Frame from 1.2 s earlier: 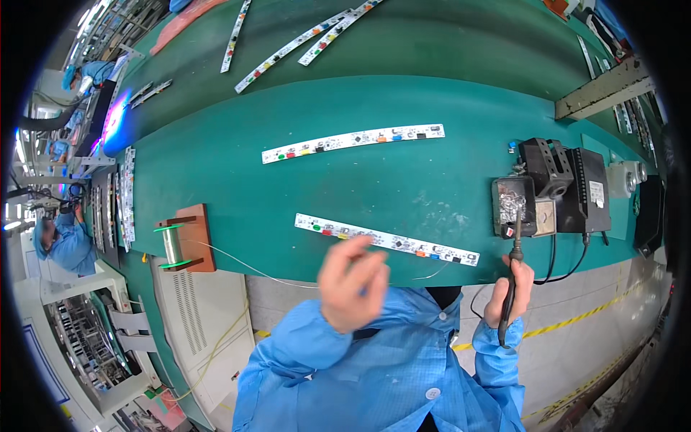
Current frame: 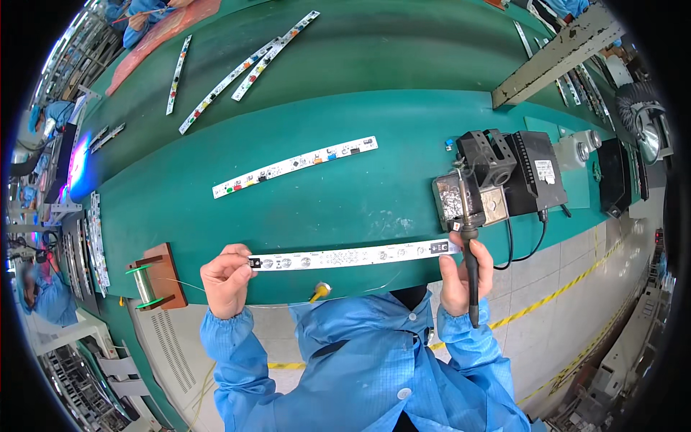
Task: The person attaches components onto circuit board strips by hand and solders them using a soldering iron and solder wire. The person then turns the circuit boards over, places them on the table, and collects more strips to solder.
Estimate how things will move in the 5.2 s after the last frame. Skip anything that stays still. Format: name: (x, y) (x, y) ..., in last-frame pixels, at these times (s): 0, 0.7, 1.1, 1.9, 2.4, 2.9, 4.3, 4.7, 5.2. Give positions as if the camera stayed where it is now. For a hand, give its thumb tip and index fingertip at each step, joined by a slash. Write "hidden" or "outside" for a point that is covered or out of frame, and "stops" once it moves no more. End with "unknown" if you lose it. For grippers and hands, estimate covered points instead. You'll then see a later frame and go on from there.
white circuit board strip: (349, 257) (340, 258) (342, 260) (288, 87) (288, 49) stops
white circuit board strip: (294, 164) (294, 164) (294, 164) (294, 164) (294, 168) (345, 242) (365, 250) stops
black soldering iron: (471, 248) (470, 251) (472, 244) (479, 249) (473, 250) (449, 257) (480, 249) stops
left hand: (247, 271)/(246, 261) (252, 274)/(245, 257) (258, 281)/(252, 267) (214, 122)/(222, 120) (279, 185)/(279, 169) (325, 255)/(335, 245) (447, 158)/(449, 154) (450, 166)/(446, 164) (446, 162)/(445, 160)
right hand: (442, 259)/(471, 242) (446, 260)/(471, 249) (451, 250)/(473, 233) (463, 260)/(483, 237) (458, 264)/(475, 239) (430, 256)/(446, 236) (464, 262)/(484, 242) stops

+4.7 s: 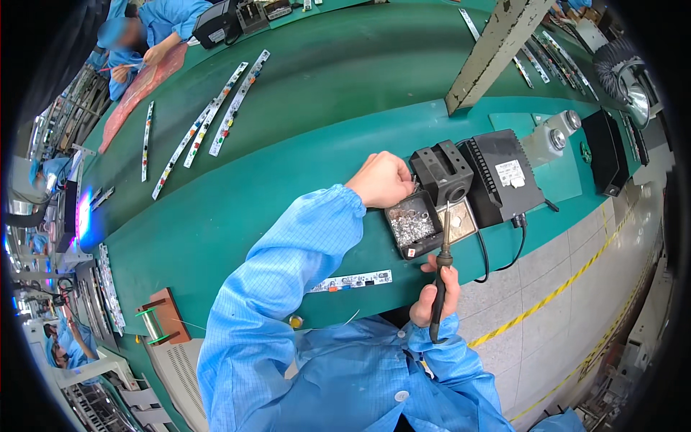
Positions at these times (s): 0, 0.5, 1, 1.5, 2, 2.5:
white circuit board strip: (324, 285) (324, 285) (324, 285) (309, 291) stops
black soldering iron: (443, 270) (443, 269) (435, 269) (391, 274) (391, 281) (391, 287)
left hand: (407, 188)/(404, 186) (402, 184)/(401, 182) (368, 193)/(375, 189) (297, 290)/(302, 283) (319, 289)/(327, 284) (347, 287)/(353, 283)
right hand: (427, 288)/(445, 265) (428, 288)/(445, 263) (413, 279)/(433, 264) (388, 280)/(383, 268) (383, 287)/(382, 285) (379, 289)/(380, 289)

